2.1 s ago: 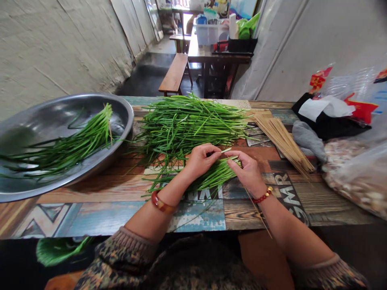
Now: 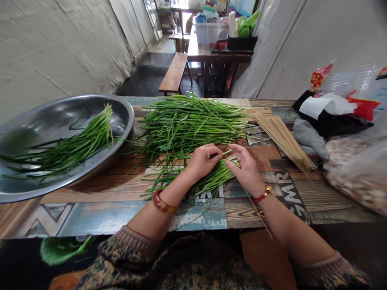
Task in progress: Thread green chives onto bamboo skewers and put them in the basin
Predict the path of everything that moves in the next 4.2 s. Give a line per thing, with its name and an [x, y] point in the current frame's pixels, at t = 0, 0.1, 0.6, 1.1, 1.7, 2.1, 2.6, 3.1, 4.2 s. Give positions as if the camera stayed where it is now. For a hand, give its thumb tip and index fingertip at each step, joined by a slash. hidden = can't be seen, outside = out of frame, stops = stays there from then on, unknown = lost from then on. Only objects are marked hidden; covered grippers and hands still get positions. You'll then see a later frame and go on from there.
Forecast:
bamboo skewer threaded with green chives: [220, 172] [220, 172] [220, 173] [221, 173] [221, 173] [221, 173] [221, 172] [220, 171] [214, 163]
right hand: [227, 161]/[230, 147] [227, 162]/[228, 149] [226, 161]/[229, 154] [226, 160]/[227, 156] [226, 161]/[223, 156] [227, 160]/[223, 157] [226, 160]/[228, 150] [228, 159]/[228, 152] [229, 164]/[230, 170]

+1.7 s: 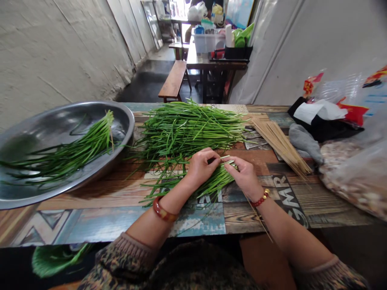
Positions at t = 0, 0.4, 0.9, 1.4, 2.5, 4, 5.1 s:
bamboo skewer threaded with green chives: [220, 177] [220, 177] [220, 177] [218, 175] [213, 168] [214, 176] [215, 176]
left hand: [219, 159]/[221, 163] [219, 159]/[221, 163] [221, 160]/[221, 164] [221, 161]/[224, 160] [215, 156]/[215, 163] [213, 147]/[217, 147] [215, 153]/[214, 154]
right hand: [225, 165]/[221, 161] [225, 165]/[222, 161] [225, 164]/[226, 155] [226, 163]/[226, 156] [227, 168]/[229, 175] [225, 167]/[224, 164] [226, 166]/[225, 164]

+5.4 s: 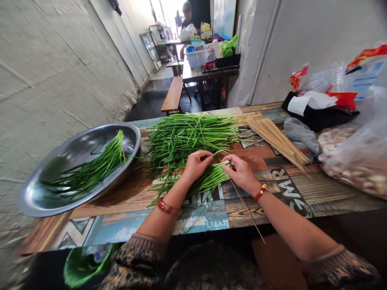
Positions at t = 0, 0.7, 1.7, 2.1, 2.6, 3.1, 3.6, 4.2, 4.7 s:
single green chive stalk: [215, 153] [216, 156] [217, 157] [217, 157] [217, 157] [217, 158] [220, 163] [220, 165] hidden
left hand: [212, 157]/[214, 157] [212, 157]/[214, 159] [214, 159]/[216, 161] [213, 159]/[217, 162] [214, 159]/[217, 162] [214, 160]/[217, 162] [217, 163]/[220, 165] [216, 164]/[218, 167] [222, 152]/[221, 152]
right hand: [223, 166]/[222, 164] [222, 166]/[219, 162] [222, 166]/[219, 161] [221, 166]/[219, 162] [222, 166]/[219, 162] [222, 166]/[221, 151] [222, 166]/[222, 161] [223, 167]/[223, 164] [223, 168]/[223, 166]

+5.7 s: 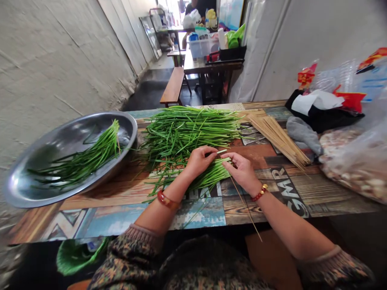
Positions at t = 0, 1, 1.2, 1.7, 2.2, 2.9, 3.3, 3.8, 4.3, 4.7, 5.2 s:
bamboo skewer threaded with green chives: [213, 173] [215, 173] [215, 173] [216, 173] [216, 173] [216, 174] [216, 174] [215, 169] [202, 162] [213, 138] [243, 125]
left hand: [216, 154]/[219, 154] [216, 155]/[219, 156] [216, 156]/[219, 157] [216, 156]/[218, 158] [216, 157]/[219, 158] [216, 158]/[218, 161] [216, 159]/[219, 163] [216, 158]/[219, 160] [206, 149]/[205, 152] [201, 148]/[204, 138] [192, 124]/[190, 98]
right hand: [223, 163]/[221, 159] [223, 162]/[221, 157] [223, 162]/[220, 157] [223, 162]/[220, 158] [223, 162]/[225, 149] [223, 162]/[223, 155] [223, 162]/[224, 158] [225, 157]/[225, 149] [223, 163]/[219, 163] [244, 140]/[238, 142] [316, 117]/[292, 121]

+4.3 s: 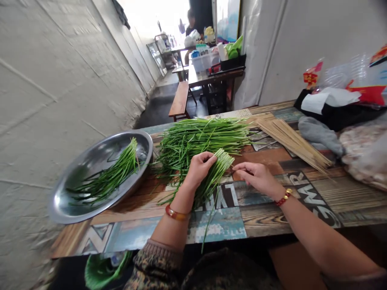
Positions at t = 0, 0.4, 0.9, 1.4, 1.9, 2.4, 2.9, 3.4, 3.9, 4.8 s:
bamboo skewer threaded with green chives: [216, 171] [224, 148] [255, 137] [217, 180] [208, 187] [206, 192] [205, 197] [209, 203] [217, 209] [211, 171]
left hand: [218, 158]/[218, 161] [214, 158]/[215, 148] [206, 139]/[201, 115] [220, 159]/[229, 147] [204, 163]/[227, 160] [194, 162]/[218, 162] [200, 165]/[221, 162] [218, 185]/[229, 173] [224, 196]/[236, 179] [209, 187]/[211, 175]
right hand: [237, 171]/[233, 170] [256, 147]/[250, 149] [330, 124]/[305, 128] [259, 151]/[246, 151] [242, 159]/[238, 165] [242, 169]/[236, 171] [237, 170]/[237, 177] [238, 177]/[240, 178] [240, 188]/[243, 193] [239, 168]/[241, 170]

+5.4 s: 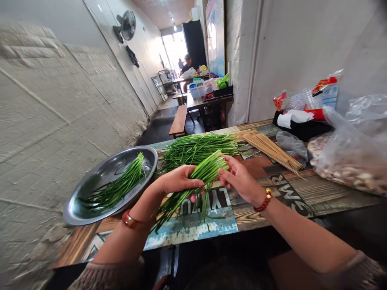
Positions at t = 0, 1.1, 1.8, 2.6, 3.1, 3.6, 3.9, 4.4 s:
bamboo skewer threaded with green chives: [204, 173] [224, 184] [219, 182] stops
single green chive stalk: hidden [226, 162] [214, 159] [215, 164] stops
left hand: [206, 185]/[206, 183] [223, 163]/[226, 163] [214, 161]/[214, 163] [215, 166]/[215, 167] stops
right hand: [218, 170]/[217, 161] [233, 171]/[231, 174] [225, 168]/[225, 170] [221, 169]/[218, 168] stops

